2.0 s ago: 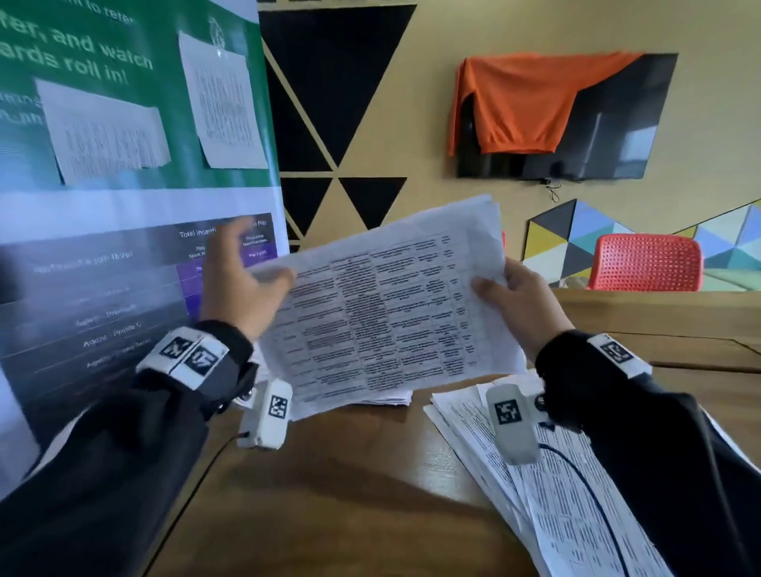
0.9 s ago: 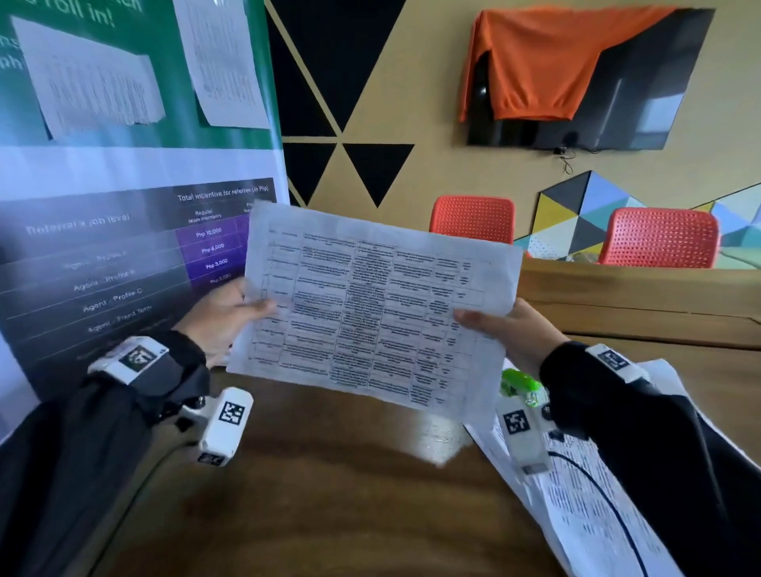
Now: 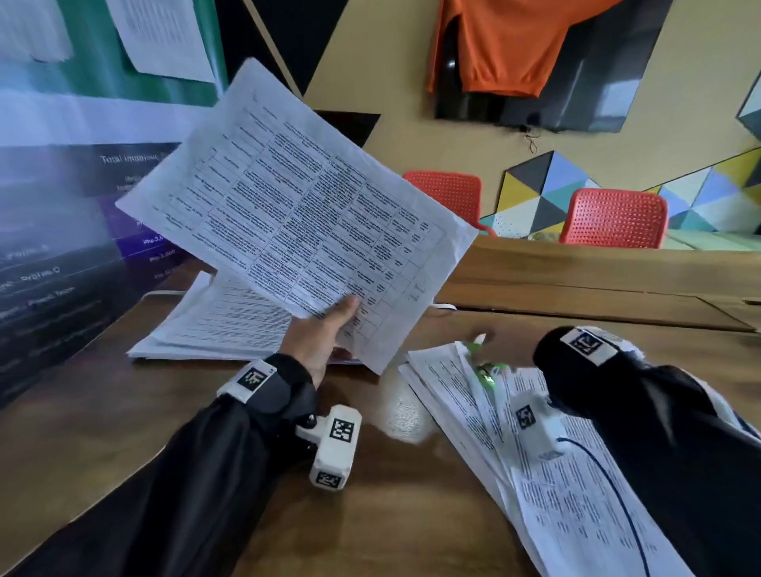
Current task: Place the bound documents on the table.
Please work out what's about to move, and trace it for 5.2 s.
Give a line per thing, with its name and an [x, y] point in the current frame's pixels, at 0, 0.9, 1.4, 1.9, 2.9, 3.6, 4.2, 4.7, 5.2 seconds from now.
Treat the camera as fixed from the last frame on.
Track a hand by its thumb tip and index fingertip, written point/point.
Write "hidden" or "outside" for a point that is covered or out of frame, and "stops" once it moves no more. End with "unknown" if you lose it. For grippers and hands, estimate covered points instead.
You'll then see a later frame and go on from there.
set of printed table sheets: [303, 218] [307, 226] [303, 220] [323, 218] [302, 292] [318, 336] stops
small green stapler: [485, 374] [425, 319] [427, 315] [427, 312] [454, 315] [583, 379] [521, 377] [517, 372] [555, 340]
loose pile of printed papers: [559, 470] [559, 470] [559, 470] [559, 470] [559, 470] [596, 488] [551, 496] [552, 489] [573, 484]
left hand: [365, 291]/[362, 311] [353, 297]/[342, 303] [354, 295]/[338, 299] [367, 303]/[353, 295] [332, 307]/[340, 322] [471, 429]/[475, 381] [475, 486]/[496, 450] [545, 576]/[539, 570] [474, 351]/[472, 353]
right hand: [467, 358]/[465, 351] [427, 312]/[403, 307] [423, 326]/[406, 313] [422, 310]/[431, 330] [436, 310]/[450, 311] [570, 404]/[580, 393] [504, 403]/[516, 388] [498, 401]/[511, 384] [512, 394]/[525, 347]

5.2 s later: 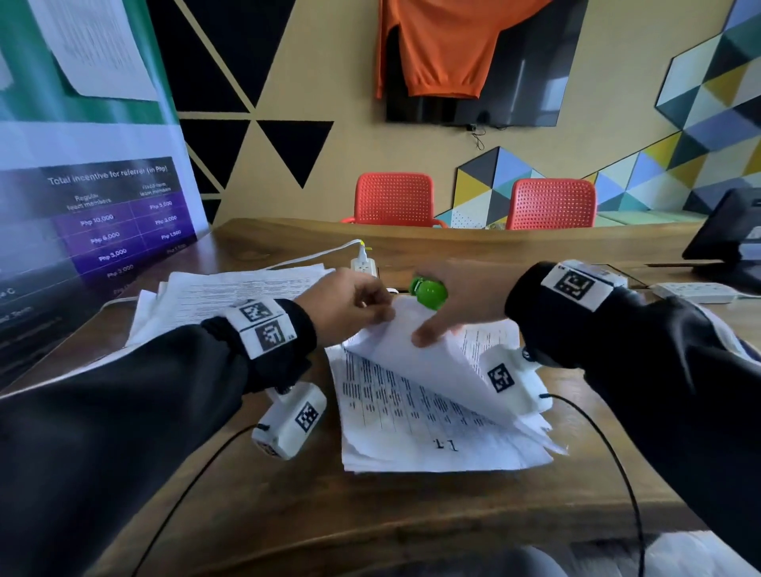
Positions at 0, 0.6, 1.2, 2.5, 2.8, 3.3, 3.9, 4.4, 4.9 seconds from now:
small green stapler: [428, 290] [445, 203] [471, 120] [423, 221] [444, 156] [376, 278] [334, 317] [334, 327] [338, 333]
loose pile of printed papers: [434, 387] [457, 330] [393, 194] [405, 300] [329, 270] stops
bundle of printed sheets with blank back: hidden hidden hidden hidden [349, 245] [363, 374] [360, 392] [352, 395] [352, 392]
left hand: [389, 314]/[386, 315] [363, 294]/[365, 295] [325, 181]/[306, 211] [373, 225]/[376, 228] [300, 154]/[299, 163] [315, 358]/[310, 349] [314, 342]/[322, 342] [319, 348]/[321, 352] [316, 344]/[320, 354]
right hand: [410, 340]/[418, 302] [438, 236]/[434, 214] [446, 142]/[453, 122] [412, 236]/[410, 222] [432, 159]/[429, 128] [350, 287]/[363, 278] [322, 329]/[326, 318] [323, 342]/[322, 328] [332, 348]/[326, 335]

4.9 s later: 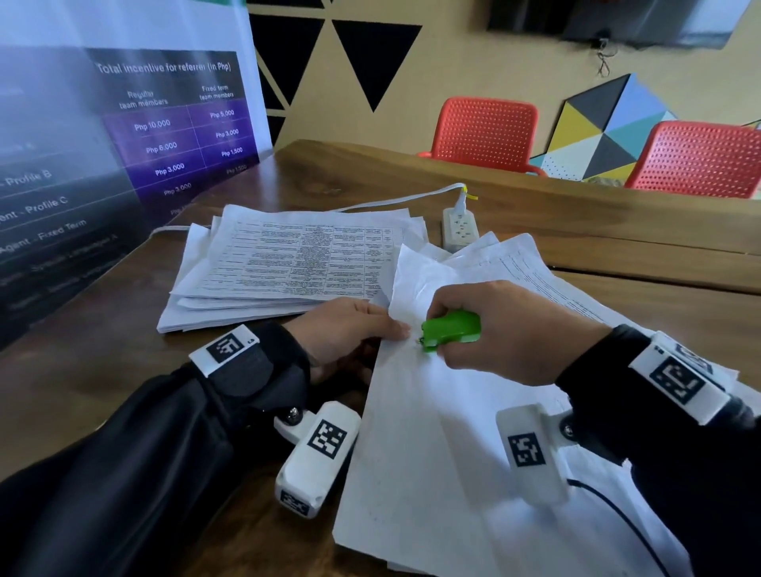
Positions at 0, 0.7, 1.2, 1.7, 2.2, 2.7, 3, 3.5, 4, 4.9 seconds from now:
small green stapler: [449, 330] [439, 317] [438, 321] [436, 320] [448, 316] [457, 314] [446, 315] [444, 315] [446, 313] [443, 320]
bundle of printed sheets with blank back: [458, 416] [465, 407] [470, 411] [463, 408] stops
left hand: [413, 340]/[411, 346] [403, 331]/[409, 333] [407, 327]/[412, 331] [403, 325]/[410, 331] [408, 342]/[420, 327] [409, 337]/[415, 328] [405, 327]/[409, 331] stops
right hand: [439, 351]/[431, 329] [424, 334]/[427, 323] [419, 334]/[431, 333] [418, 335]/[427, 323] [424, 318]/[439, 332] [434, 304]/[445, 324] [430, 335]/[433, 317] [427, 330]/[432, 314] [427, 328]/[431, 312] [429, 341]/[416, 308]

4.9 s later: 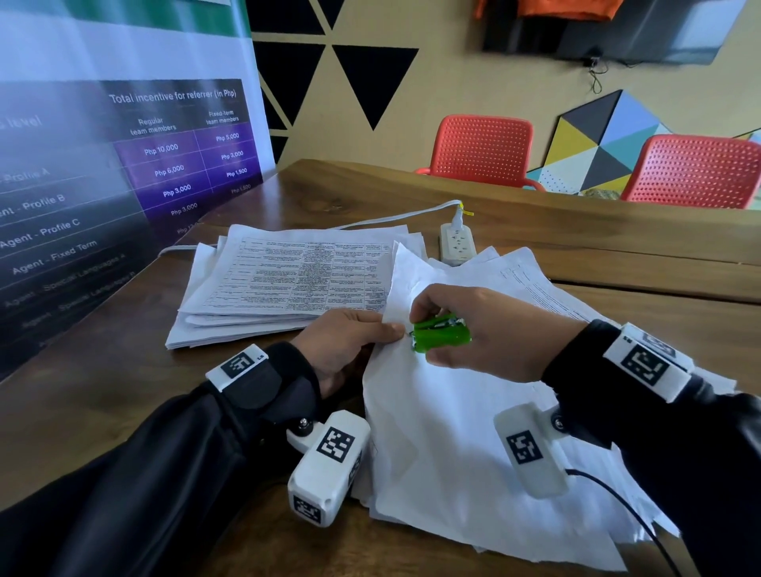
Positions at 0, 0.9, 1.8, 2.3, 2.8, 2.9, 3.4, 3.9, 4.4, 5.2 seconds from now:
small green stapler: [439, 333] [554, 255] [440, 301] [439, 299] [438, 300] [435, 298] [440, 293] [447, 289] [520, 394] [520, 394]
bundle of printed sheets with blank back: [464, 416] [473, 179] [450, 389] [446, 384] [446, 384] [444, 385] [444, 385] [446, 385] [440, 390] [443, 381]
left hand: [401, 336]/[410, 339] [363, 219]/[377, 225] [396, 310]/[398, 308] [396, 311]/[402, 308] [398, 307]/[401, 306] [397, 304]/[401, 303] [398, 302]/[398, 300] [405, 301]/[403, 303] [394, 309]/[399, 305] [395, 292]/[412, 292]
right hand: [426, 354]/[413, 322] [479, 277]/[473, 257] [420, 319]/[417, 304] [417, 317]/[416, 298] [422, 315]/[414, 301] [424, 312]/[412, 298] [419, 310]/[422, 294] [416, 305]/[421, 294] [417, 339]/[428, 328] [426, 303]/[431, 310]

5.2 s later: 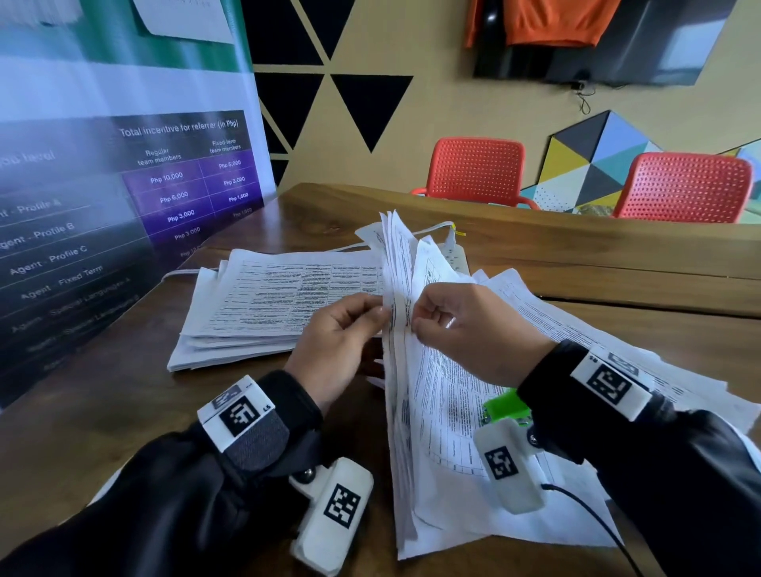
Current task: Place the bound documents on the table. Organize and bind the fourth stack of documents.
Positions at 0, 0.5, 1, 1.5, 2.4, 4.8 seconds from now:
bundle of printed sheets with blank back: [434, 399] [431, 402] [439, 405] [443, 408] [448, 407] hidden
left hand: [387, 313]/[403, 313] [391, 336]/[399, 332] [397, 328]/[403, 335] [406, 333]/[412, 338] [409, 336]/[411, 346] unknown
right hand: [417, 323]/[421, 330] [410, 332]/[414, 340] [414, 313]/[420, 342] [416, 317]/[420, 344] [413, 314]/[449, 332] unknown

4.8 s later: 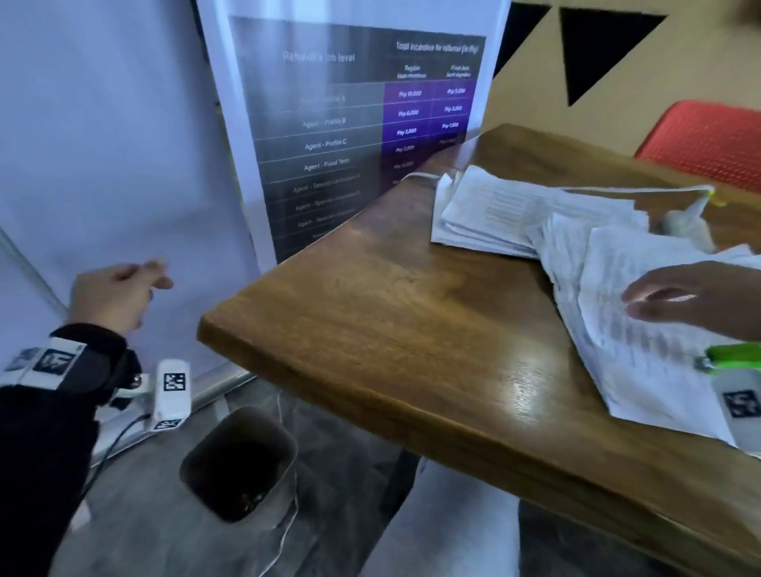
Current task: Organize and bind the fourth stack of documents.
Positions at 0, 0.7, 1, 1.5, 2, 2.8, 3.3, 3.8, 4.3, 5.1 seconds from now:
bundle of printed sheets with blank back: hidden [675, 336] [646, 304] outside [658, 106] [671, 201] [650, 220] [629, 241] [731, 167] [661, 137]

